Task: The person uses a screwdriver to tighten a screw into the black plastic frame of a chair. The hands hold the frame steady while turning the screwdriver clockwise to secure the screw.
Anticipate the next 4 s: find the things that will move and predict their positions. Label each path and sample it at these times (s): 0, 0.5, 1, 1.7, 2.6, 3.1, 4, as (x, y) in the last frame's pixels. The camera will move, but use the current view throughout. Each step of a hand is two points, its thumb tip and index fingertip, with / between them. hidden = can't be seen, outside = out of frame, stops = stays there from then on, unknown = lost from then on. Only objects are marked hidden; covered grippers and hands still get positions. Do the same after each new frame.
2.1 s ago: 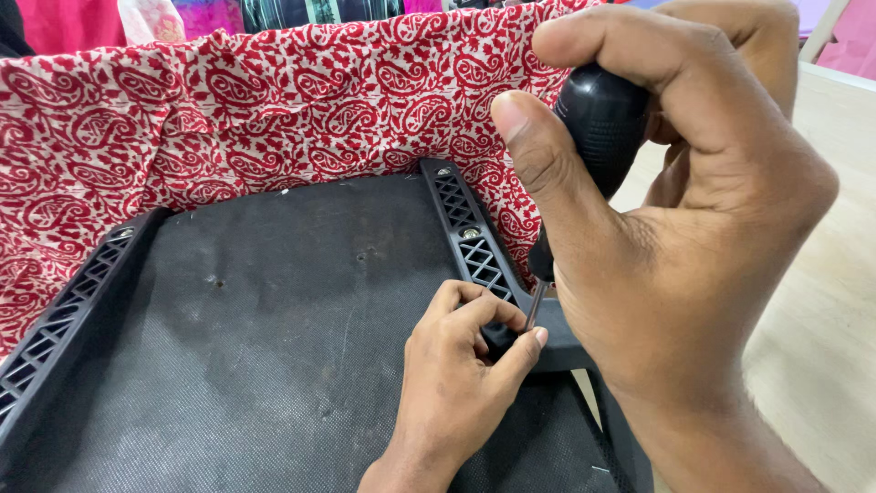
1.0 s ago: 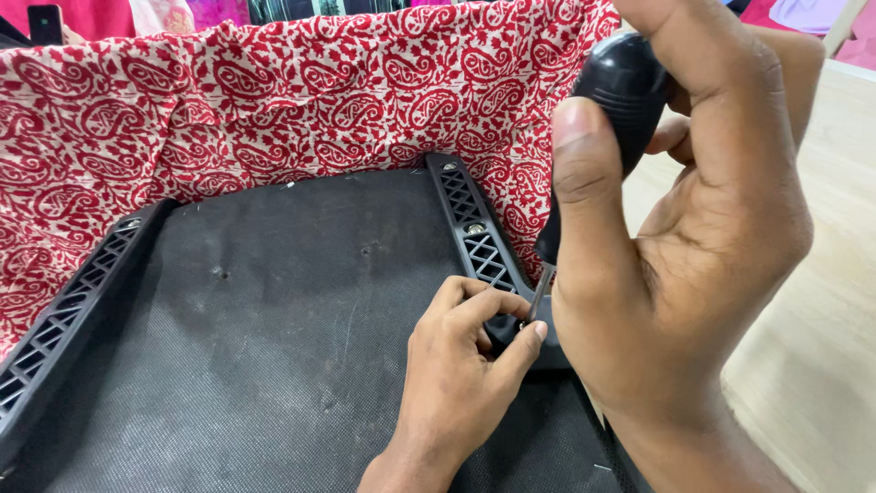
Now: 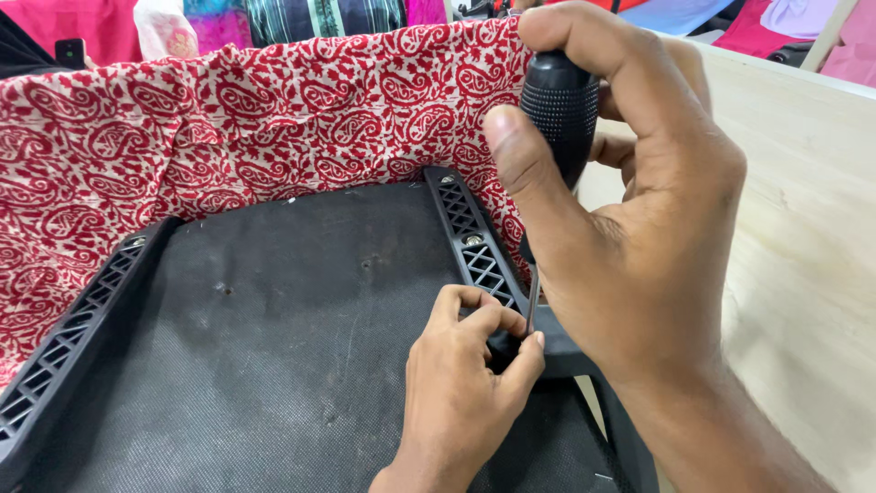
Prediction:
black-handled screwdriver: (561, 153) (524, 155) (588, 188) (576, 180) (603, 146) (599, 156) (540, 159)
right hand: (503, 104)/(533, 44) (531, 111)/(541, 13) (501, 155)/(579, 99) (496, 145)/(584, 59) (567, 123)/(568, 83) (524, 96)/(562, 71) (479, 125)/(551, 74)

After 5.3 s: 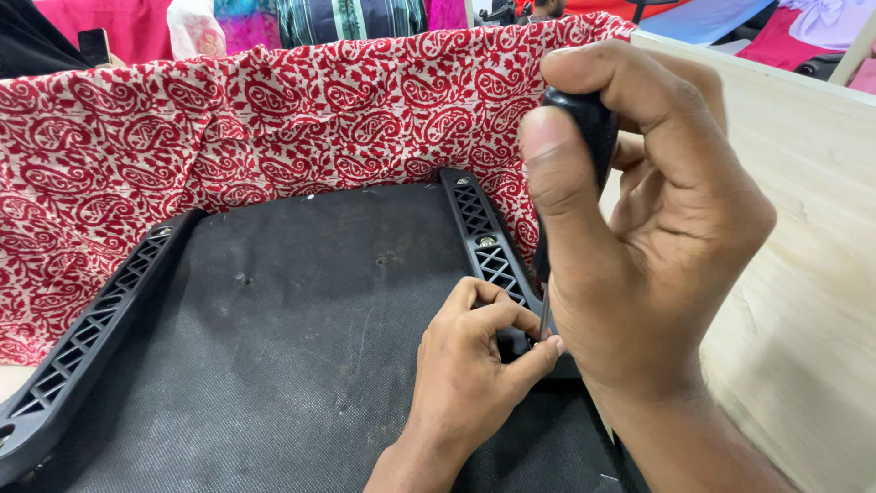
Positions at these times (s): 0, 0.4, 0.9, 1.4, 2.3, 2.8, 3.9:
black-handled screwdriver: (591, 153) (535, 193) (541, 170) (566, 189) (565, 154) (565, 180) (715, 207)
left hand: (558, 348)/(533, 331) (551, 344)/(522, 340) (557, 338)/(523, 336) (548, 349)/(541, 333) (557, 330)/(526, 333) (547, 344)/(545, 325) (534, 339)/(537, 327)
right hand: (539, 115)/(560, 83) (545, 125)/(547, 76) (470, 158)/(510, 82) (568, 104)/(571, 43) (515, 139)/(558, 49) (491, 152)/(558, 52) (747, 148)/(823, 105)

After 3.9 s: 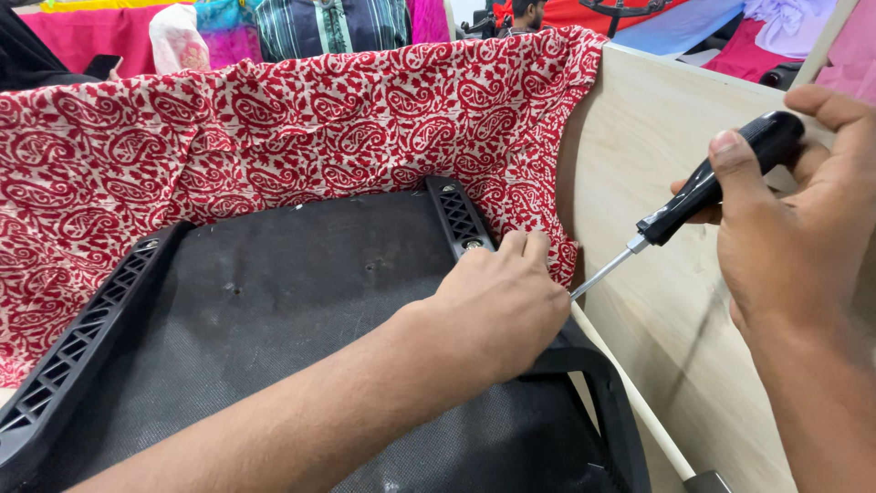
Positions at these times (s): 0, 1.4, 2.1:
black-handled screwdriver: (691, 199) (629, 219) (573, 205)
long metal screw: hidden (526, 330) (379, 312)
left hand: (527, 330)/(529, 319) (545, 302)/(498, 299) (388, 314)/(383, 296)
right hand: (717, 143)/(783, 102) (649, 185)/(720, 156) (575, 192)/(653, 144)

